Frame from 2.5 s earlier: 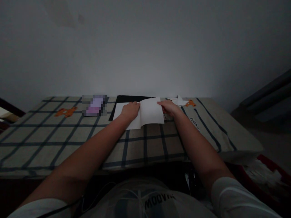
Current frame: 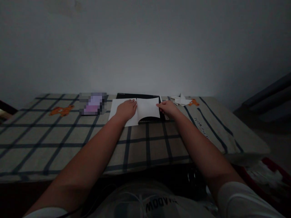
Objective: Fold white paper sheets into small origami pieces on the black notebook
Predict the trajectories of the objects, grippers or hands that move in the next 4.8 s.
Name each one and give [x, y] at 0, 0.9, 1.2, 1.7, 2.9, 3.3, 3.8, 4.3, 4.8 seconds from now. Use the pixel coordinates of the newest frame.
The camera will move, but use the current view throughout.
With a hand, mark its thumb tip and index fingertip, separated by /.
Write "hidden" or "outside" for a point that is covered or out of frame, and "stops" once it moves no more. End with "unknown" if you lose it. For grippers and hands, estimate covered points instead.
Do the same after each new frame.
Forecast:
white paper half-sheet: [124, 112] [123, 111] [122, 109] [122, 109] [121, 108] [122, 108] [121, 106] stops

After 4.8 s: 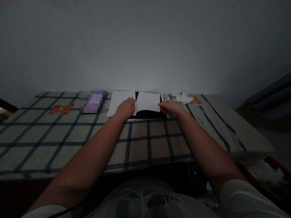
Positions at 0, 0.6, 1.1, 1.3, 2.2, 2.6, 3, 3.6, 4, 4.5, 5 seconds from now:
right hand: [158, 105]/[160, 109] [158, 108]/[162, 111] [157, 107]/[162, 110] [158, 109]/[163, 111] [158, 109]/[163, 112] [159, 112]/[165, 114] [162, 111]/[168, 112] [160, 111]/[161, 105] [148, 118]/[145, 107] [147, 122]/[144, 113] [146, 116]/[145, 114]

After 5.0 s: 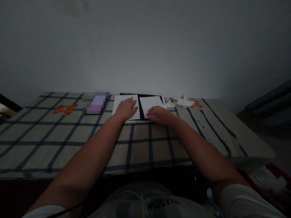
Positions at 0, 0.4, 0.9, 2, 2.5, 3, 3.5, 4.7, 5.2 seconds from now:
left hand: [137, 107]/[136, 101] [138, 118]/[137, 110] [133, 117]/[134, 114] [128, 118]/[133, 114] [129, 113]/[131, 111] [130, 112]/[130, 112] [127, 110]/[134, 104] [127, 120]/[136, 113] [130, 121]/[140, 115]
right hand: [148, 118]/[146, 116] [146, 120]/[144, 117] [145, 119]/[145, 117] [147, 118]/[143, 114] [146, 117]/[144, 113] [145, 115]/[146, 113] [145, 113]/[146, 114] [156, 105]/[153, 108] [152, 109]/[148, 106]

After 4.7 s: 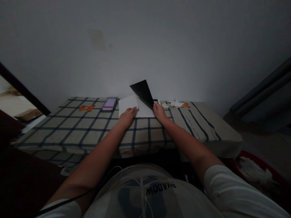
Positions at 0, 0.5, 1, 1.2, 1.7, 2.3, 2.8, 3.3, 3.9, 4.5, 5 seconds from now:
white paper half-sheet: hidden [153, 104] [150, 107] [150, 107] [147, 98] [143, 99] [143, 99] [143, 100] stops
left hand: [132, 116]/[139, 111] [134, 117]/[142, 113] [138, 118]/[142, 116] [136, 115]/[138, 113] [139, 100]/[140, 102] [138, 101]/[139, 101] [136, 100]/[137, 100] [142, 102]/[140, 101] [142, 103]/[138, 100] [141, 102]/[137, 98] [140, 100]/[137, 99]
right hand: [154, 105]/[151, 108] [151, 108]/[148, 107] [145, 116]/[144, 114] [145, 115]/[145, 115] [150, 98]/[148, 101] [143, 109]/[143, 112] [148, 104]/[150, 104] [149, 103]/[151, 103] [149, 102]/[150, 104] stops

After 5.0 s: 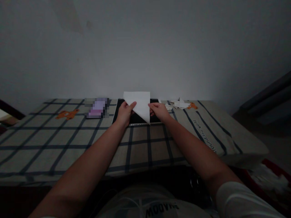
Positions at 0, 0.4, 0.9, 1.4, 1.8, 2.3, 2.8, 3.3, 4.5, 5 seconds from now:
white paper half-sheet: [139, 104] [139, 102] [139, 103] [139, 102] [139, 102] [140, 101] [140, 99] [141, 97] [139, 94] [142, 91]
left hand: [136, 102]/[133, 101] [136, 103]/[133, 102] [135, 102]/[133, 103] [132, 100]/[130, 105] [128, 98]/[128, 101] [128, 98]/[129, 100] [142, 107]/[141, 107] [146, 109]/[145, 109] [145, 107]/[144, 108] [146, 109]/[144, 111]

